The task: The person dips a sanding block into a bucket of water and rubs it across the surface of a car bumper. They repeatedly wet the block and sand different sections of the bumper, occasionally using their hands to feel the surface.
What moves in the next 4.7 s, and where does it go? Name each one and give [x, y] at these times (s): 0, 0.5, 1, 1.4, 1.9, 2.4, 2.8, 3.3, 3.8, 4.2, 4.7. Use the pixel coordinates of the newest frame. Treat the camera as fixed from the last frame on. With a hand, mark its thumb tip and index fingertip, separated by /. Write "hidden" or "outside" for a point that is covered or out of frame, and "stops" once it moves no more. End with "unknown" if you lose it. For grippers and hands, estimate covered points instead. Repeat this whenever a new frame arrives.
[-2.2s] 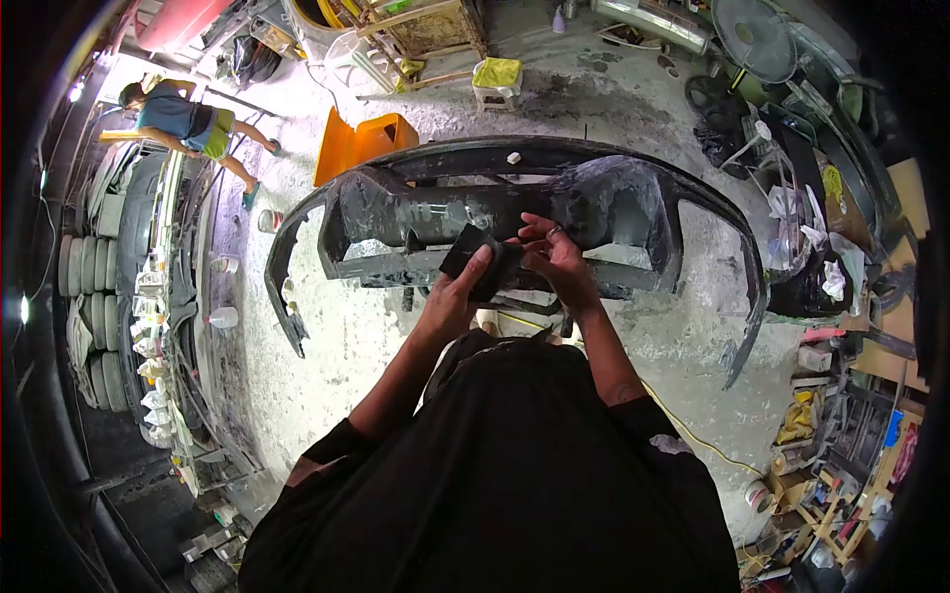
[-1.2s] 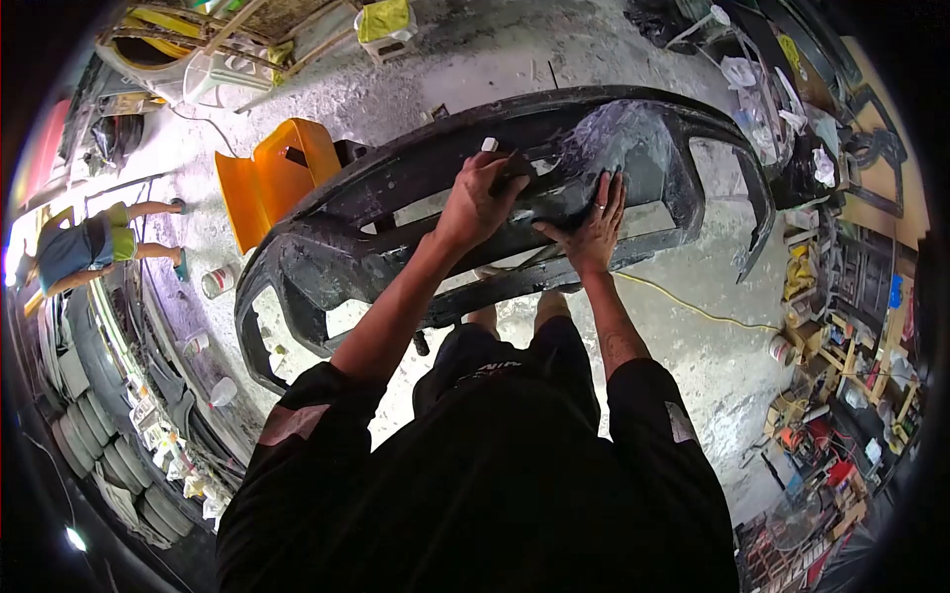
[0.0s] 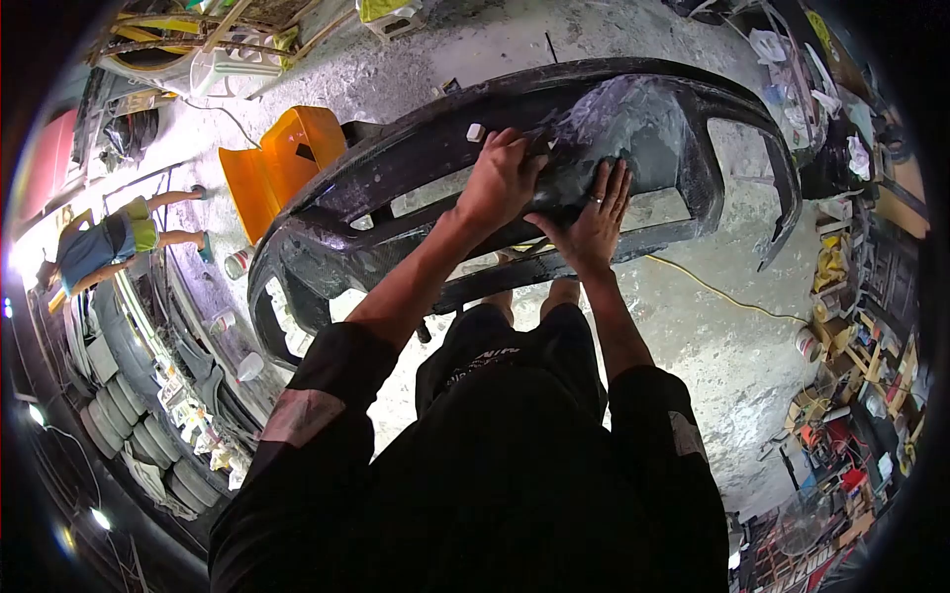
black sanding block: [530, 148] [516, 155] [503, 161] [535, 150] [552, 146] [556, 139] [548, 153] [564, 134] [545, 144] stops
left hand: [537, 162]/[534, 157] [527, 169]/[526, 158] [522, 170]/[516, 168] [542, 165]/[536, 165] [555, 166]/[552, 165] [558, 160]/[558, 151] [561, 161]/[559, 156] [565, 153]/[564, 149] [553, 159]/[550, 157] stops

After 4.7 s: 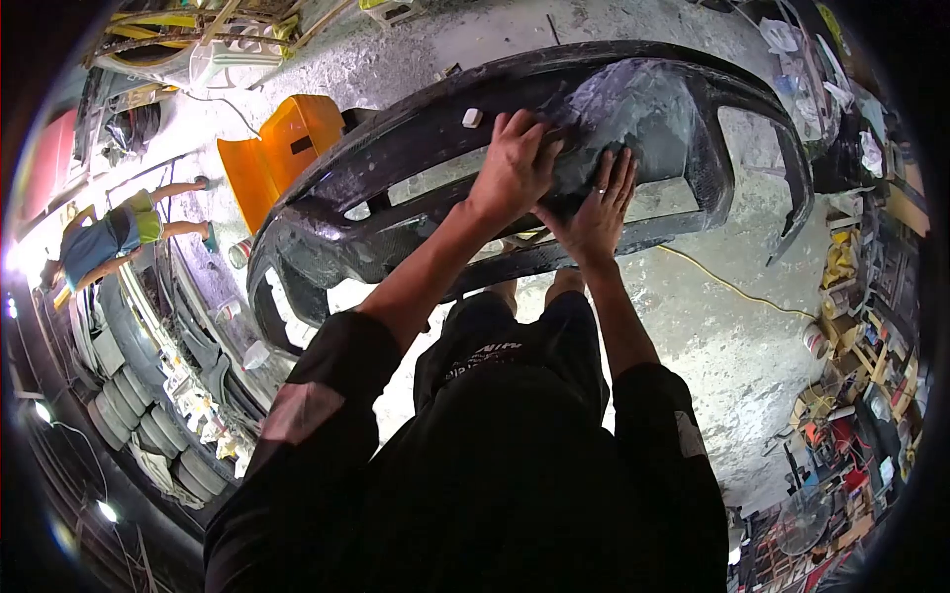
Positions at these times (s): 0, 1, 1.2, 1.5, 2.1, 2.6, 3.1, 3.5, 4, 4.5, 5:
black sanding block: [543, 135] [516, 147] [511, 153] [517, 150] [543, 136] [542, 139] [543, 139] [568, 107] [565, 116] [528, 146] [534, 137]
left hand: [549, 152]/[548, 144] [534, 152]/[529, 151] [529, 158]/[523, 155] [535, 157]/[529, 153] [551, 149]/[542, 146] [553, 151]/[551, 142] [562, 148]/[556, 143] [572, 126]/[569, 115] [573, 122]/[568, 116] [536, 158]/[534, 149] [535, 155]/[532, 145]

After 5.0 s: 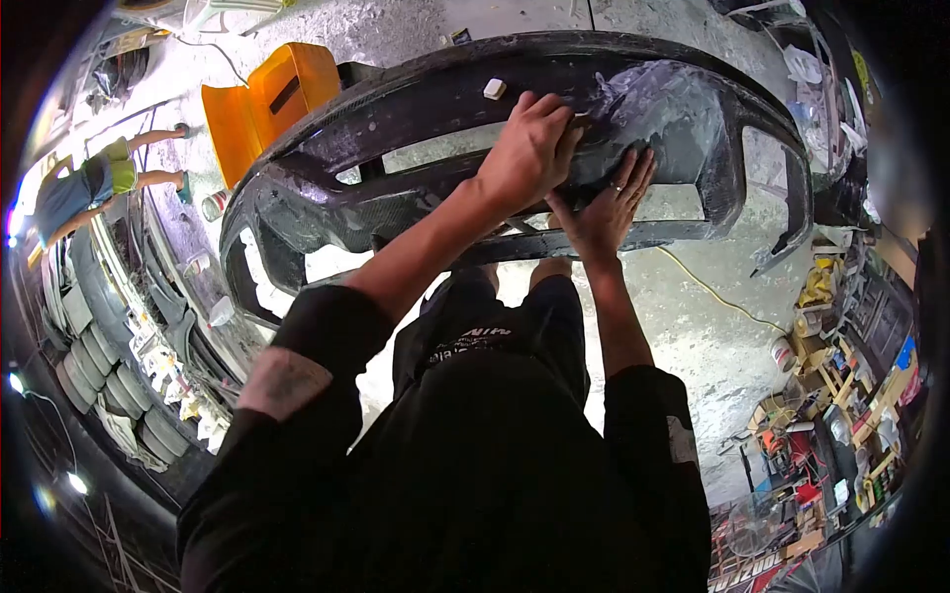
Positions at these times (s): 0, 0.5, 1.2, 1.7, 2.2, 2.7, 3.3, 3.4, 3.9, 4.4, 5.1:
black sanding block: [566, 123] [543, 131] [355, 171] [448, 156] [543, 128] [299, 321] [392, 393] [392, 398] [369, 409] [296, 389] [237, 103]
left hand: [564, 142]/[562, 131] [554, 145]/[552, 132] [364, 169]/[362, 160] [462, 162]/[465, 147] [544, 144]/[541, 134] [314, 318]/[308, 317] [404, 392]/[395, 399] [402, 399]/[393, 405] [373, 405]/[374, 418] [298, 384]/[305, 393] [245, 103]/[247, 105]
right hand: [537, 194]/[638, 149] [536, 196]/[637, 149] [505, 190]/[536, 135] [601, 74]/[607, 51] [614, 78]/[615, 57] [597, 73]/[612, 54] [491, 178]/[509, 143] [486, 187]/[507, 146] [492, 168]/[519, 123] [501, 172]/[513, 132] [475, 138]/[497, 139]

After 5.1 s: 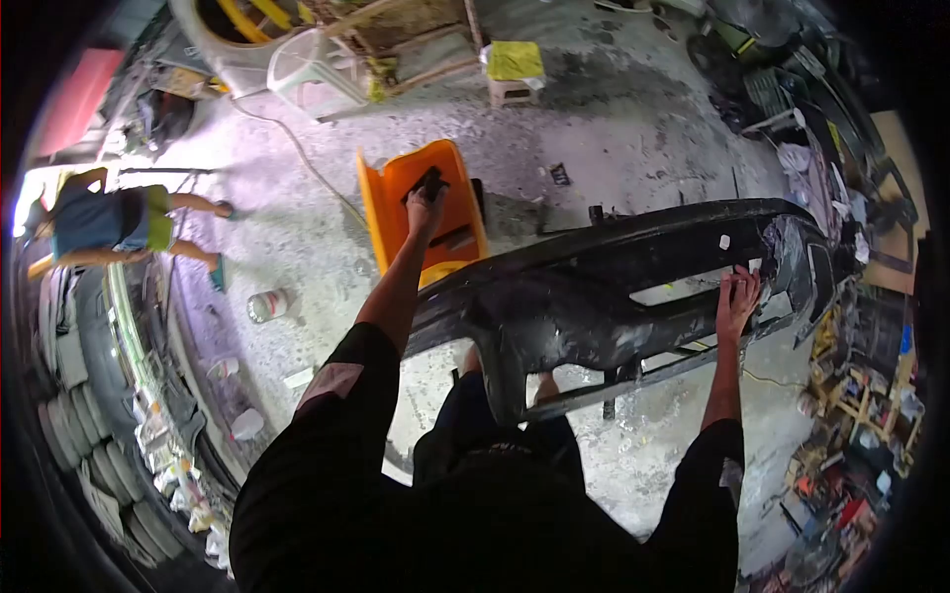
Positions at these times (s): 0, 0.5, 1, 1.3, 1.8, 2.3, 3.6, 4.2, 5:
black sanding block: [427, 185] [445, 177] [465, 167] [565, 187] [752, 258] [439, 212] [490, 171] [716, 301] [610, 242]
black car bumper: [661, 323] [661, 323] [661, 323] [661, 323] [661, 323] [661, 323] [661, 323] [661, 323] [707, 316]
left hand: [445, 188]/[437, 192] [459, 212]/[450, 205] [479, 175]/[481, 161] [725, 306]/[741, 288] [750, 275]/[757, 248] [454, 220]/[446, 207] [504, 180]/[507, 163] [712, 313]/[717, 285] [628, 254]/[608, 238]
right hand: [729, 276]/[731, 277] [734, 282]/[730, 277] [735, 284]/[731, 280] [719, 299]/[723, 292] [720, 313]/[731, 295] [731, 295]/[734, 281] [673, 310]/[681, 298] [751, 295]/[765, 274] [712, 361]/[708, 360]

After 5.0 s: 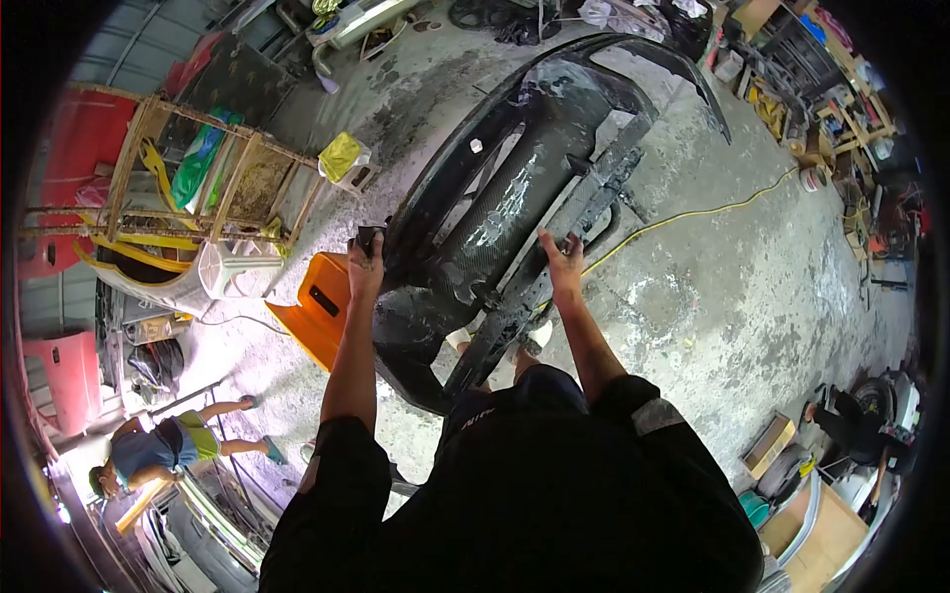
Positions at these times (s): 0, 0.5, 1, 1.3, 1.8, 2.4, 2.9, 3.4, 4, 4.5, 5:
black sanding block: [367, 239] [368, 225] [382, 223] [384, 221] [313, 260] [361, 308] [314, 276] [479, 198] [493, 203] [514, 168] [494, 189]
black car bumper: [512, 205] [515, 199] [519, 211] [522, 211] [508, 231] stops
left hand: [379, 234]/[372, 236] [379, 218]/[367, 228] [390, 216]/[385, 221] [389, 215]/[385, 220] [318, 253]/[318, 258] [365, 298]/[361, 299] [319, 269]/[317, 268] [487, 207]/[485, 191] [504, 209]/[502, 198] [522, 178]/[518, 170] [497, 190]/[493, 186]
right hand: [544, 231]/[570, 232] [520, 238]/[581, 232] [533, 248]/[582, 240] [535, 248]/[583, 241] [517, 165]/[536, 150] [536, 165]/[553, 150] [535, 166]/[557, 156] [543, 178]/[557, 160] stops

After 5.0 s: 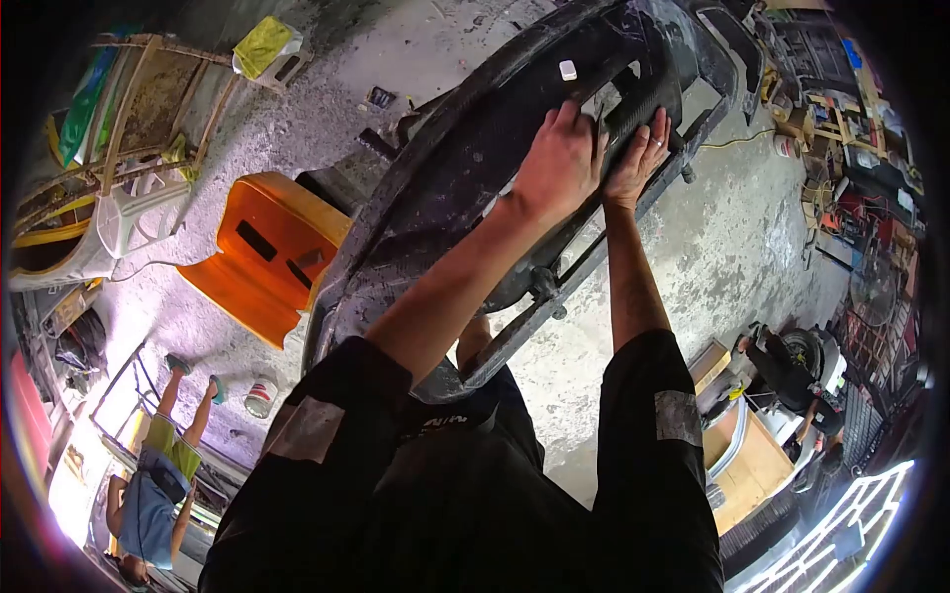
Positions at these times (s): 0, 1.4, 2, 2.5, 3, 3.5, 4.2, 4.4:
black sanding block: [592, 133] [641, 73] [546, 186] [537, 193] [584, 148] [615, 120] [626, 108] [629, 105]
left hand: [599, 137]/[590, 127] [648, 103]/[638, 90] [542, 187]/[530, 184] [537, 200]/[530, 203] [592, 149]/[578, 154] [621, 134]/[614, 119] [659, 96]/[649, 83] [640, 124]/[633, 102]
right hand: [644, 132]/[658, 110] [624, 132]/[657, 109] [634, 122]/[663, 109] [636, 124]/[658, 109] [621, 133]/[639, 113] [614, 133]/[645, 110] [618, 139]/[654, 117] [629, 129]/[661, 110]

